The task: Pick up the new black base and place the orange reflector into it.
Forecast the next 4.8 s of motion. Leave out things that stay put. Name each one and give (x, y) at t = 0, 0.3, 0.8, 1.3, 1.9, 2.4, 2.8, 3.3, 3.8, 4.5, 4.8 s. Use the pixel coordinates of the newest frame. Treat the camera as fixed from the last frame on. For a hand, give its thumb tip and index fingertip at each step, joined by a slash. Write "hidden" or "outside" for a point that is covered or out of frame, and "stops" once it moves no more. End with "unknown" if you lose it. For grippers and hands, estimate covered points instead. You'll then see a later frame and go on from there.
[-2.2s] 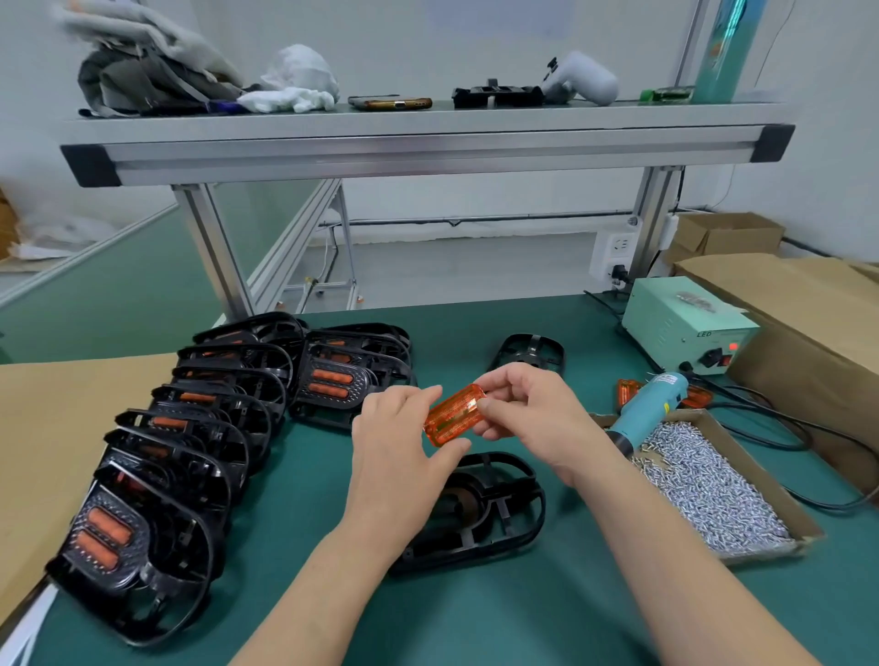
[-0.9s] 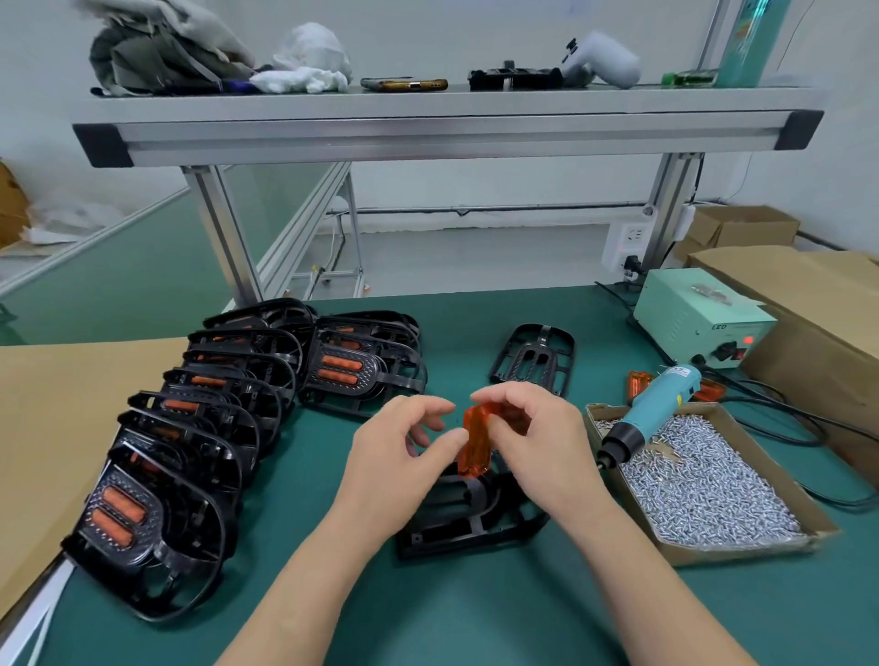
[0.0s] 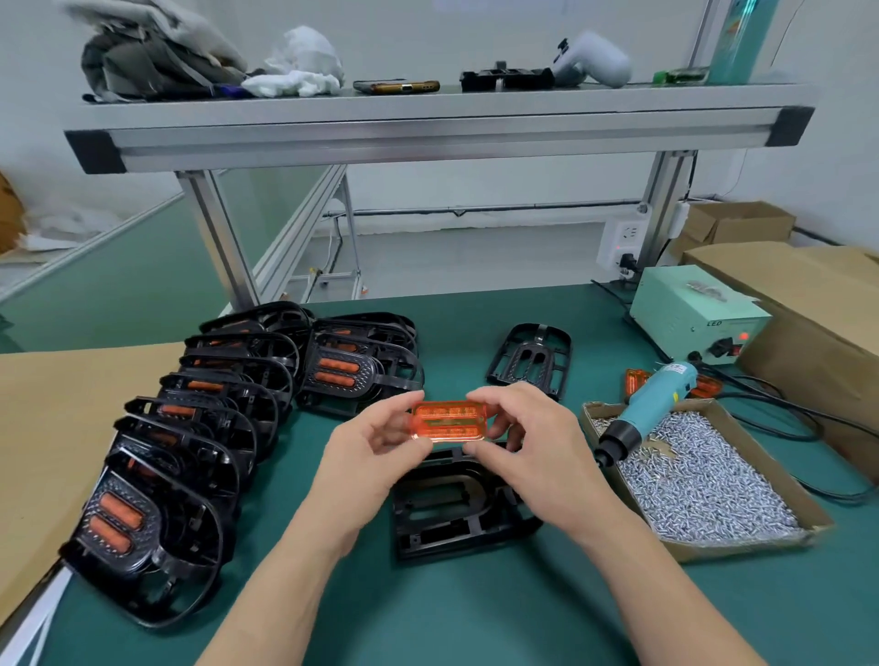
orange reflector: (449, 420) (443, 442) (433, 481) (430, 498) (446, 502) (462, 502) (449, 491) stops
teal electric screwdriver: (646, 411) (646, 411) (646, 411) (646, 411) (646, 411) (646, 411) (646, 411) (646, 411) (646, 411) (675, 391) (641, 351)
small silver screw: hidden hidden hidden hidden hidden hidden hidden (530, 434) (528, 440) (485, 445) (492, 449)
left hand: (427, 442)/(425, 394) (416, 455)/(424, 422) (412, 480)/(423, 461) (418, 492)/(425, 469) (450, 489)/(459, 486) (453, 487)/(462, 488) (479, 468)/(484, 475) (534, 444)/(542, 436) (522, 440)/(536, 438) (481, 446)/(485, 445) (490, 455)/(495, 453)
right hand: (467, 446)/(465, 398) (463, 456)/(455, 411) (451, 491)/(450, 453) (444, 495)/(446, 457) (527, 408)/(521, 407) (636, 471)/(641, 472) (640, 456)/(651, 471) (524, 413)/(547, 442) (559, 388)/(570, 427) (641, 354)/(652, 359) (618, 304)/(621, 310)

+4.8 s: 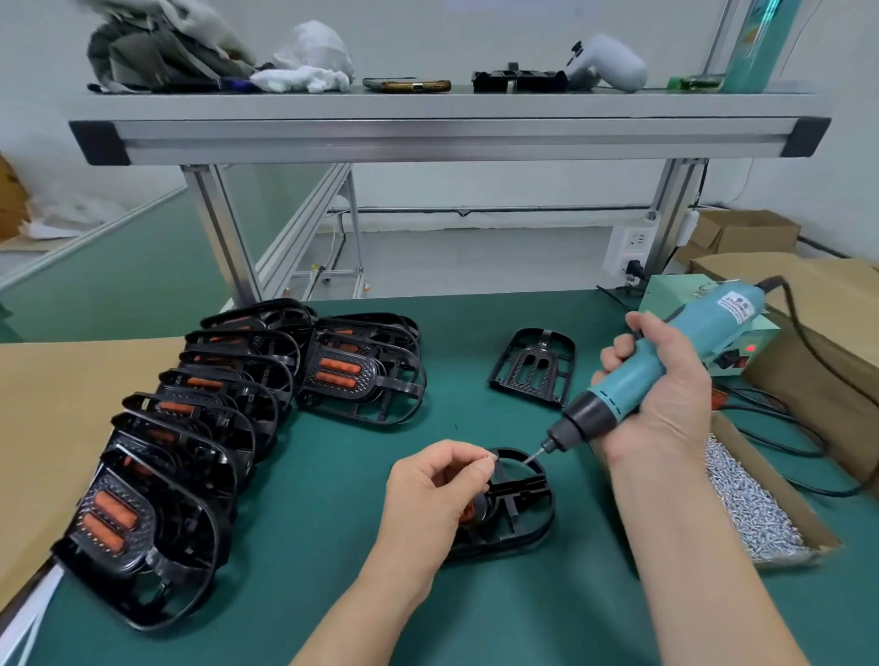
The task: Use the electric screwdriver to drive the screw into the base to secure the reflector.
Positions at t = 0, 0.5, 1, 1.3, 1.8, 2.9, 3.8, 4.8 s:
teal electric screwdriver: (655, 367) (644, 344) (646, 348) (649, 349) (624, 368) (512, 356) (513, 361) (541, 334)
left hand: (492, 464)/(497, 461) (488, 458)/(489, 453) (488, 459)/(486, 453) (490, 461)/(486, 455) (468, 455)/(472, 453) (466, 538)/(417, 439) stops
right hand: (628, 315)/(631, 320) (605, 304)/(626, 322) (606, 307)/(623, 325) (605, 308)/(620, 326) (598, 323)/(614, 337) (478, 348)/(489, 361) (480, 356)/(489, 366) (506, 312)/(521, 321)

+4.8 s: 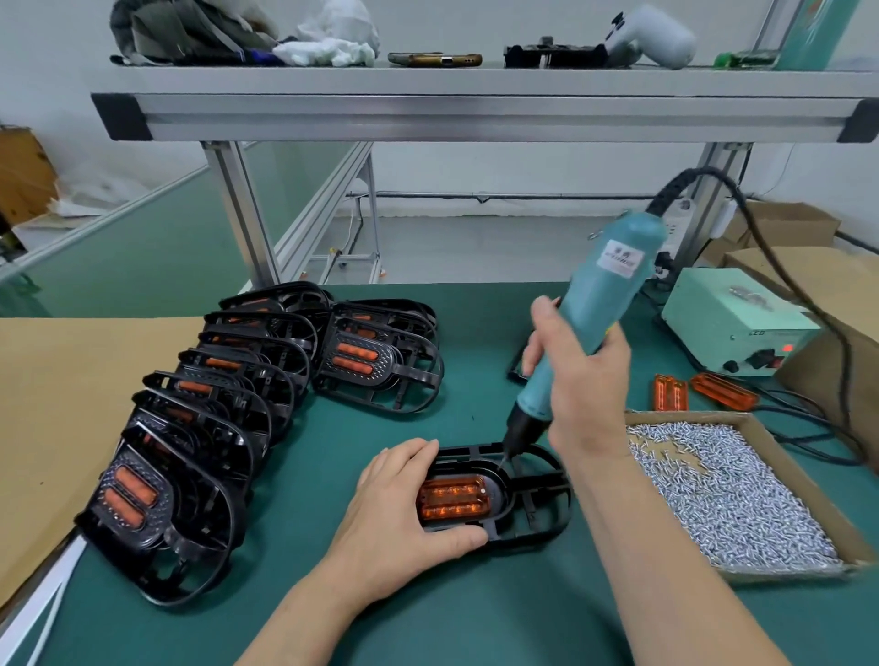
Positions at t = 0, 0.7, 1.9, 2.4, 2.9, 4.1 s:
teal electric screwdriver: (584, 327) (675, 413) (688, 420) (688, 420) (688, 420) (730, 381)
small silver screw: hidden hidden hidden (507, 443) (523, 446) (510, 462)
left hand: (482, 536)/(438, 431) (482, 536)/(436, 430) (460, 485)/(440, 433) (511, 433)/(519, 446) (521, 461)/(518, 462) (519, 477)/(506, 473)
right hand: (533, 302)/(548, 312) (659, 374)/(664, 410) (697, 435)/(697, 444) (519, 451)/(516, 444) (527, 438)/(512, 431) (717, 321)/(691, 336)

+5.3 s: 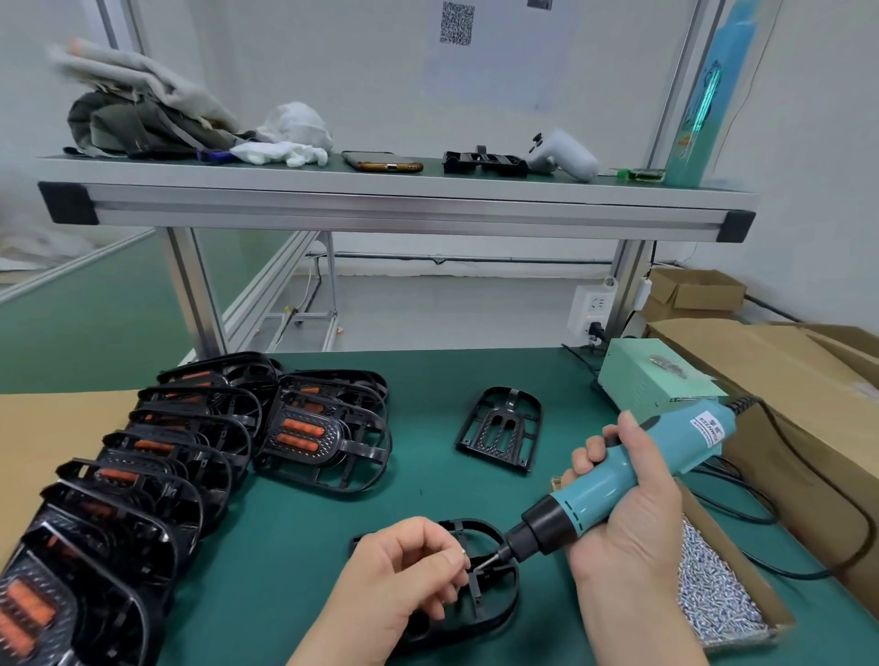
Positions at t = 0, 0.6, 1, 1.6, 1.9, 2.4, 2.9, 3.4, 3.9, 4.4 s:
black pedal base: (446, 585) (446, 585) (446, 585) (446, 585) (446, 585) (446, 585) (427, 588) stops
teal electric screwdriver: (624, 475) (640, 460) (636, 460) (630, 463) (633, 463) (616, 459) (486, 440) (422, 451) (401, 458) (410, 452)
small silver screw: (470, 567) (470, 554) (468, 554) (463, 559) (463, 558) (455, 555) (389, 574) hidden hidden hidden
left hand: (465, 563)/(466, 575) (480, 576)/(465, 567) (476, 581)/(463, 569) (468, 577)/(458, 570) (469, 579)/(455, 571) (452, 566)/(452, 565) outside/(349, 492) outside/(334, 492) (400, 661)/(339, 490) (399, 664)/(344, 495)
right hand: (614, 412)/(611, 432) (627, 401)/(626, 414) (621, 403)/(622, 418) (616, 407)/(619, 420) (619, 408)/(621, 421) (595, 406)/(608, 415) (445, 402)/(458, 422) (386, 423)/(401, 447) (360, 438)/(382, 459) (366, 430)/(384, 453)

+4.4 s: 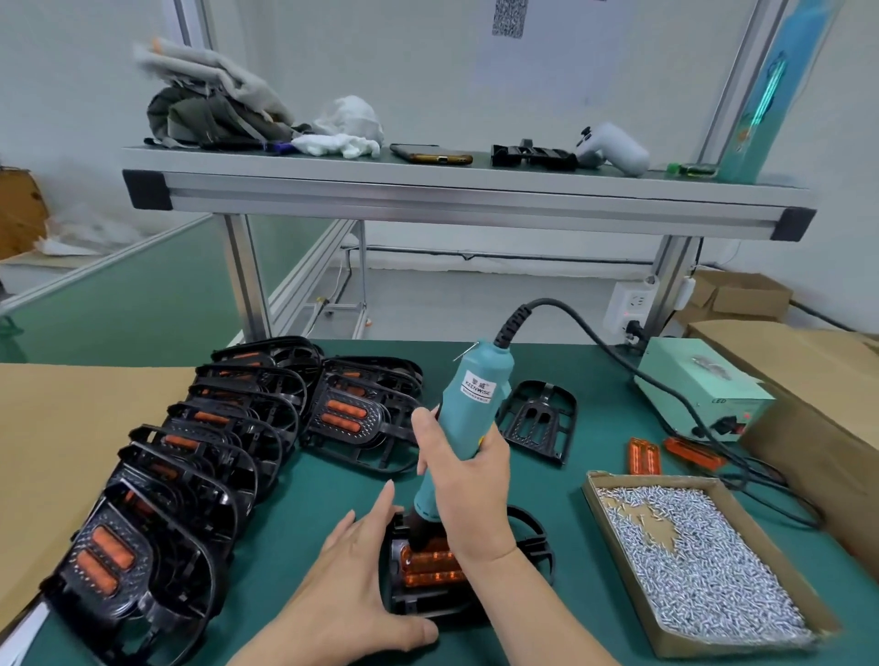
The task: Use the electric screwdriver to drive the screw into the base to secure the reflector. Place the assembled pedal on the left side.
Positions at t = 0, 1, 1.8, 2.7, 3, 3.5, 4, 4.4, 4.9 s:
orange reflector: (431, 564) (404, 515) (378, 504) (346, 429) (326, 427) stops
black pedal base: (464, 567) (437, 507) (425, 485) (373, 433) (355, 430) (357, 439) stops
teal electric screwdriver: (461, 430) (622, 489) (636, 482) stops
black pedal base: (537, 420) (537, 420) (537, 420) (537, 420) (537, 420) (542, 414) (534, 434) (505, 485) (489, 504)
left hand: (438, 633)/(388, 472) (388, 556)/(386, 483) (365, 525)/(377, 484) (360, 511)/(327, 451) (380, 505)/(368, 451) (387, 492)/(386, 477) (382, 491)/(380, 490) (407, 497)/(396, 478) (477, 563)/(437, 437)
right hand: (418, 408)/(431, 433) (619, 449)/(662, 465) (470, 461)/(458, 438) (429, 422)/(433, 424) (411, 419)/(417, 422) (474, 418)/(489, 395) (494, 462)/(479, 441) (455, 483)/(457, 472) (441, 493)/(438, 483)

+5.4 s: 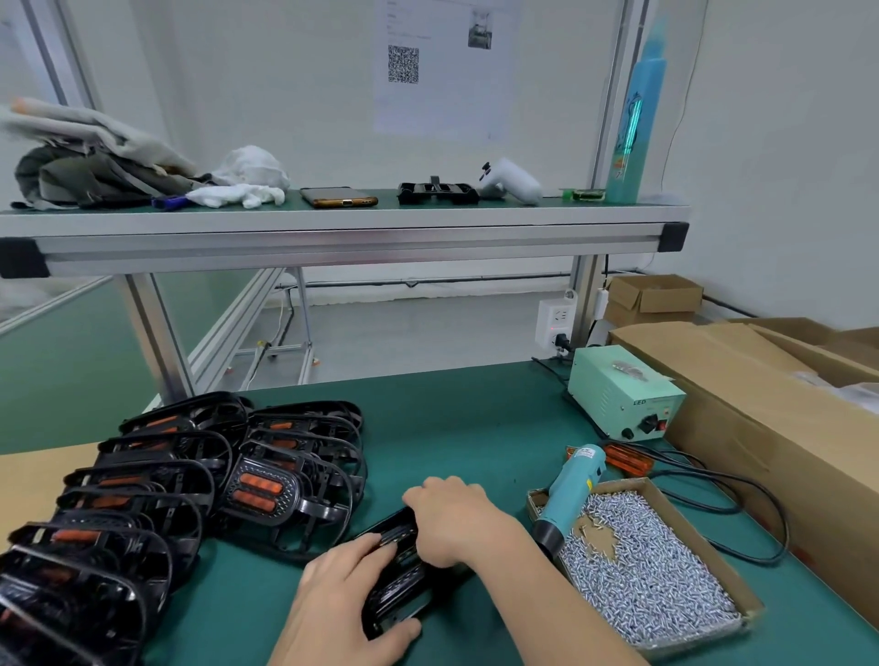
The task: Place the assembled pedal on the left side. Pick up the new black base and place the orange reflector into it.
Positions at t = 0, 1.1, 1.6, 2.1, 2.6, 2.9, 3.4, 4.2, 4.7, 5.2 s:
black pedal base: (416, 566) (416, 584) (397, 554) (392, 593) (405, 602) (414, 598) (410, 609) (415, 605) stops
orange reflector: (571, 453) (571, 453) (571, 453) (571, 453) (571, 453) (571, 453) hidden hidden hidden (487, 436)
left hand: (417, 648)/(403, 568) (337, 569)/(350, 521) unknown
right hand: (428, 527)/(418, 504) (415, 528)/(397, 507) (409, 550)/(394, 534) outside/(399, 576) (383, 656)/(394, 568) (424, 537)/(426, 502) (548, 431)/(529, 437) (556, 443)/(579, 453) (552, 449)/(552, 447) (476, 418)/(486, 417)

